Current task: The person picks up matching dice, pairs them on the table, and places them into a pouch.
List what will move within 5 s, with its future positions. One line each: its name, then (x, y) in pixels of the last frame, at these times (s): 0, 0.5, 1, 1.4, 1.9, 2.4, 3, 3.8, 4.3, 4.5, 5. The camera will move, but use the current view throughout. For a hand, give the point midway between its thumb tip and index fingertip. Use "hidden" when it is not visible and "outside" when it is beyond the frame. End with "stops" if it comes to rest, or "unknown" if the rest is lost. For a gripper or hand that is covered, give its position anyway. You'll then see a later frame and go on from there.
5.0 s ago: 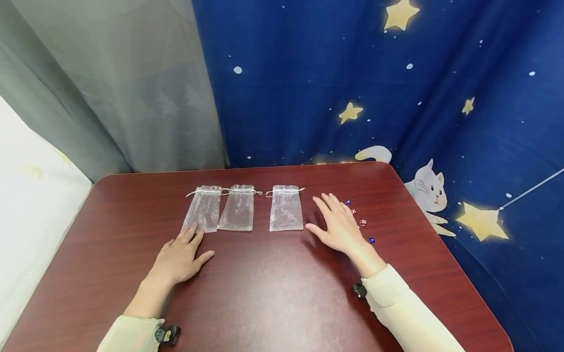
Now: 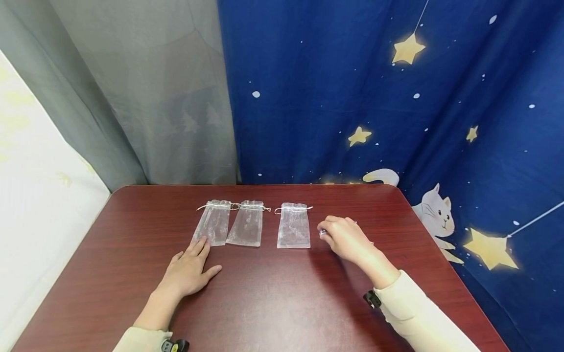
white die: (323, 232) (314, 235) (307, 238) (301, 240) (292, 242) (276, 246) (260, 252) (250, 261) stops
right hand: (315, 234) (306, 237) (299, 240) (292, 241) (281, 245) (266, 248) (252, 253) (243, 264) (244, 268) (243, 268) (244, 262)

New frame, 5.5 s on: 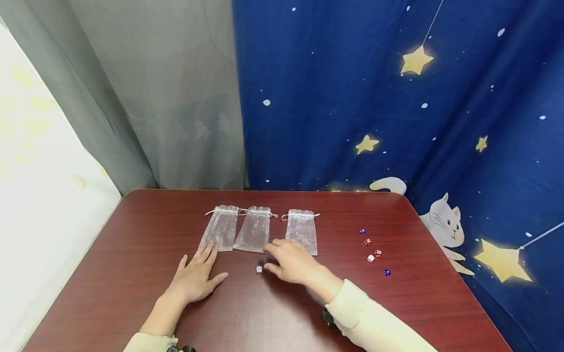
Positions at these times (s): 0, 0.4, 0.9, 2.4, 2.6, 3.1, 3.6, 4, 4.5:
right hand: (258, 259) (268, 255) (279, 254) (312, 253) (315, 255) (326, 254) (334, 253) (340, 252) (350, 252)

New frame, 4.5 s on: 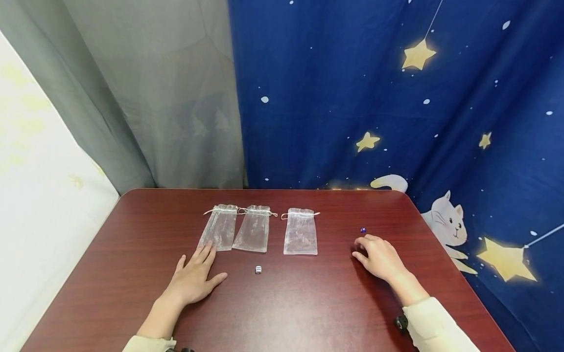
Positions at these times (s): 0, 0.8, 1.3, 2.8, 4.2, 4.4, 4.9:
right hand: (350, 251) (356, 252) (359, 254) (356, 254) (324, 255) (321, 257) (312, 260)

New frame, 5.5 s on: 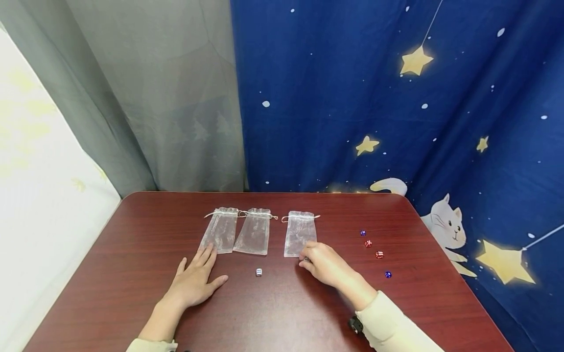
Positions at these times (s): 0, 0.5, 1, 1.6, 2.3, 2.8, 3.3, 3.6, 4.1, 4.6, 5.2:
sheer white drawstring pouch: (221, 231) (221, 231) (221, 231) (221, 231) (221, 231) (221, 231) (221, 229) (220, 229) (225, 226) (236, 219) (256, 232)
right hand: (296, 264) (282, 266) (276, 269) (276, 270) (275, 262) (275, 259) (276, 258) (275, 253) (272, 245) (272, 239) (270, 232)

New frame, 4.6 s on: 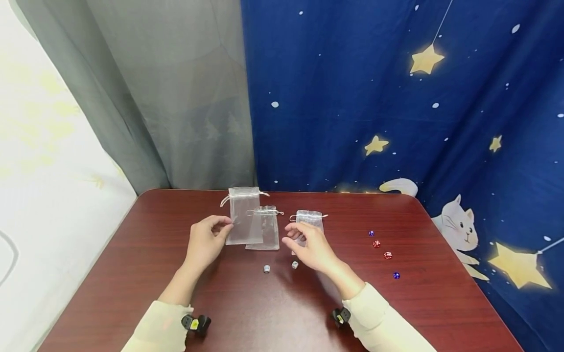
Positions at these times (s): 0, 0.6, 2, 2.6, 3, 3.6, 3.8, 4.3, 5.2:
white die: (266, 268) (266, 268) (266, 268) (266, 268) (266, 268) (266, 268) (266, 268) (266, 268) (270, 252)
sheer white drawstring pouch: (244, 216) (264, 229) (270, 247) (265, 247) (257, 244) (249, 240) (248, 239) (244, 243) (241, 250)
left hand: (226, 225) (243, 237) (250, 230) (243, 237) (235, 232) (228, 231) (226, 231) (224, 233) (223, 239)
right hand: (279, 237) (277, 230) (277, 241) (275, 241) (270, 246) (264, 261) (262, 264) (262, 272) (262, 255)

